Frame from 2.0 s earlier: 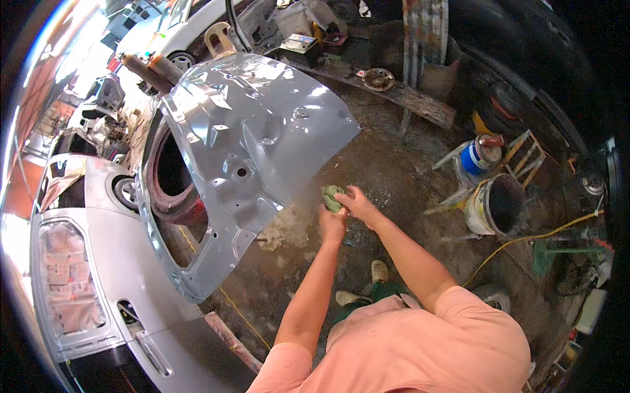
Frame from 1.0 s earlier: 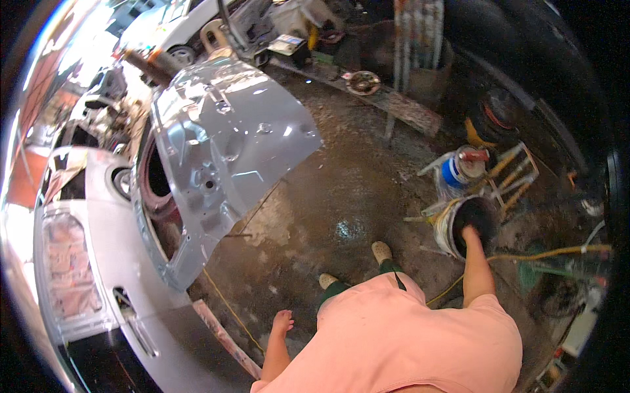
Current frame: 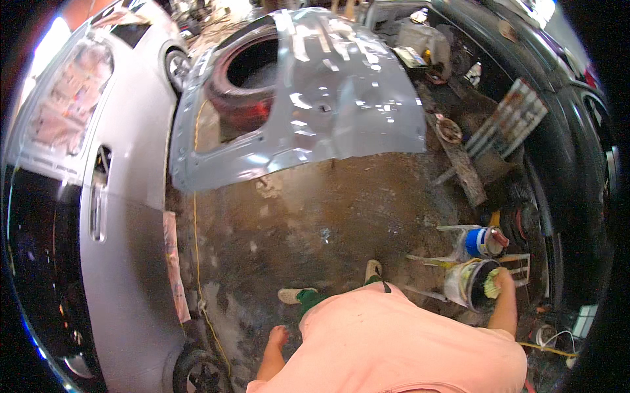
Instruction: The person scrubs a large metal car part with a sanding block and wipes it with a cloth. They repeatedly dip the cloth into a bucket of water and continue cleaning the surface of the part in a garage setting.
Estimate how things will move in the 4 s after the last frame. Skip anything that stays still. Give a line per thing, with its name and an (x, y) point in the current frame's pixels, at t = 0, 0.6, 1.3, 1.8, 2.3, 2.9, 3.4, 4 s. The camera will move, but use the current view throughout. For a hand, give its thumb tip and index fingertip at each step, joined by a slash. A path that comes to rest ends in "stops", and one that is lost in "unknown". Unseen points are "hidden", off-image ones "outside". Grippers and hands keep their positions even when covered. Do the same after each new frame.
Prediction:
light green cloth: (492, 283) (394, 216) (298, 236) (181, 205) (179, 136) (203, 62) (204, 53) (185, 96)
left hand: (284, 325)/(288, 327) (225, 304)/(225, 304) (165, 259)/(168, 262) (156, 196)/(158, 197) (155, 174)/(158, 176) (153, 161)/(155, 164) (150, 169)/(153, 173) (155, 167)/(158, 169)
right hand: (493, 279)/(495, 273) (394, 213)/(395, 201) (295, 233)/(298, 224) (181, 203)/(188, 193) (177, 141)/(181, 131) (200, 64)/(206, 57) (203, 55)/(206, 52) (182, 105)/(181, 101)

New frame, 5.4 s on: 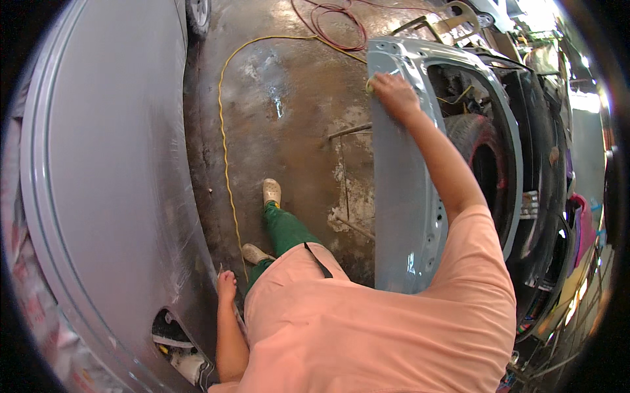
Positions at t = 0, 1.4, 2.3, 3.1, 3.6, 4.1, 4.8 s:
light green cloth: (372, 86) (384, 314) (325, 388) (439, 350) (481, 356) (486, 288) (487, 287)
left hand: (231, 273)/(233, 272) (262, 294)/(258, 288) (321, 307)/(322, 303) (439, 356)/(434, 350) (482, 354)/(476, 360) (488, 296)/(488, 289) (485, 294)/(483, 286)
right hand: (382, 91)/(375, 82) (367, 322)/(365, 315) outside/(329, 388) (442, 353)/(442, 349) (487, 360)/(496, 353) (492, 279)/(491, 277) (490, 290)/(486, 286)

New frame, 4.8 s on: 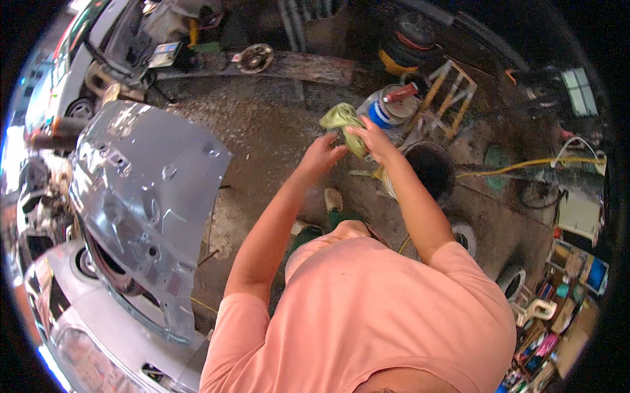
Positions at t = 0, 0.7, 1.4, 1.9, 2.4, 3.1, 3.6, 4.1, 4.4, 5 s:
light green cloth: (345, 127) hidden hidden (421, 182) (436, 187) (447, 194) (408, 134) (253, 206) (265, 218) (278, 278)
left hand: (346, 150)/(336, 137) (269, 256)/(267, 259) (297, 201)/(292, 196) (386, 170)/(378, 164) (436, 161)/(423, 165) (450, 187)/(447, 185) (288, 225)/(289, 224) (336, 329)/(339, 327) (362, 333)/(365, 333) (253, 350)/(256, 347)
right hand: (350, 126)/(356, 119) (397, 175)/(403, 169) (409, 169)/(409, 163) (429, 175)/(430, 176) (455, 177)/(453, 178) (469, 193)/(450, 173) (434, 122)/(409, 115) (240, 212)/(236, 200) (262, 229)/(250, 212) (284, 287)/(282, 275)

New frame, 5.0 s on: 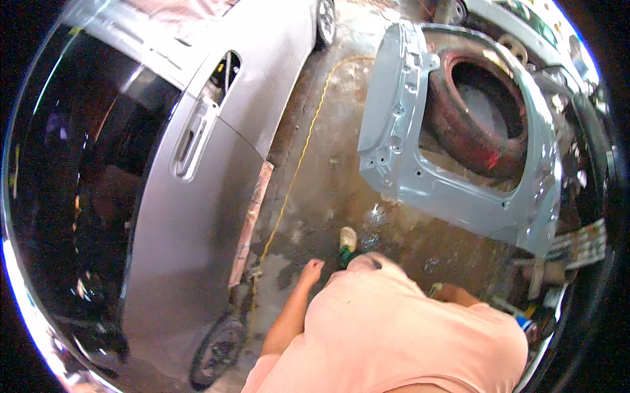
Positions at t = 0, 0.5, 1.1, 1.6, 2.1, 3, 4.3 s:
light green cloth: (435, 290) (406, 284) hidden hidden hidden (373, 56) (520, 55)
left hand: (323, 261)/(321, 263) (319, 178)/(318, 182) (322, 106)/(322, 110) (318, 61)/(316, 66) (325, 44)/(323, 47) (380, 14)/(378, 15) (480, 38)/(483, 42)
right hand: (432, 299)/(434, 291) (397, 286)/(405, 278) (338, 224)/(352, 226) (365, 125)/(377, 129) (377, 79)/(389, 85) (372, 53)/(376, 61) (514, 51)/(518, 57)

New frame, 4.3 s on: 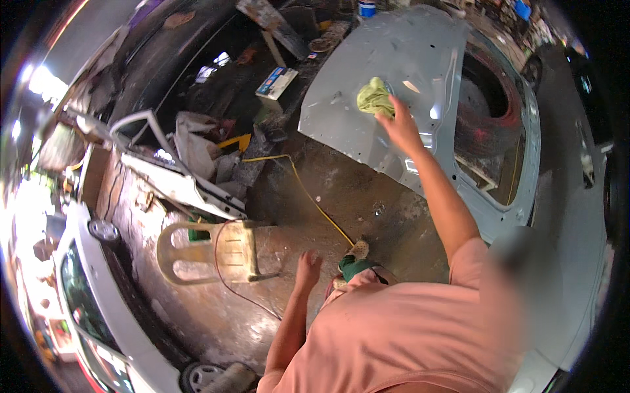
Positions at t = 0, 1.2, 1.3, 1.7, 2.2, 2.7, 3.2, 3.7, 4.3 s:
light green cloth: (375, 99) (387, 144) (386, 150) (369, 142) (367, 126) (340, 138) (339, 112) (347, 99) (326, 122)
left hand: (319, 259)/(312, 252) (390, 146)/(401, 147) (389, 159)/(399, 160) (365, 155)/(372, 142) (373, 133)/(380, 126) (339, 147)/(344, 140) (342, 116)/(338, 108) (350, 102)/(351, 92) (328, 127)/(326, 117)
right hand: (377, 115)/(389, 97) (299, 317)/(302, 317) (300, 313)/(304, 313) (318, 323)/(320, 324) (303, 320)/(307, 320) (325, 319)/(328, 320) (319, 314)/(322, 315) (337, 304)/(341, 304) (335, 305)/(339, 305)

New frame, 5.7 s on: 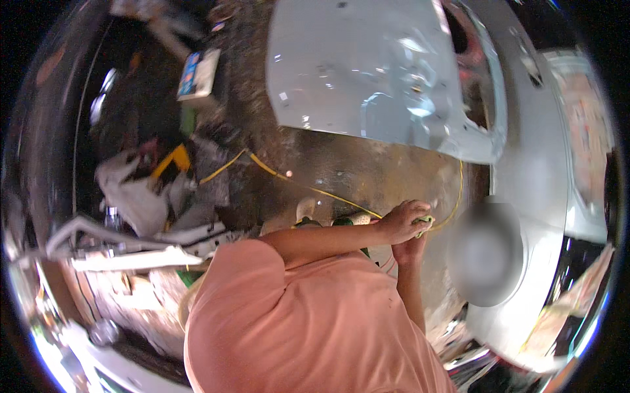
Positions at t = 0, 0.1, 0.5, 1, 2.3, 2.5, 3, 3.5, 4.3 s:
light green cloth: (423, 224) (423, 241) (423, 255) (408, 325) (461, 298) (477, 286) (511, 276) (547, 304) hidden
left hand: (425, 226)/(430, 217) (430, 239)/(437, 226) (423, 261)/(427, 254) (435, 342)/(434, 340) (464, 292)/(456, 297) (476, 277)/(468, 281) (511, 281)/(507, 280) (539, 296)/(541, 290) (488, 245)/(481, 245)
right hand: (425, 219)/(410, 209) (429, 225)/(415, 212) (405, 259)/(401, 257) (406, 306)/(405, 296) (459, 305)/(465, 297) (478, 305)/(482, 294) (517, 272)/(516, 262) (559, 302)/(563, 299) (493, 242)/(490, 240)

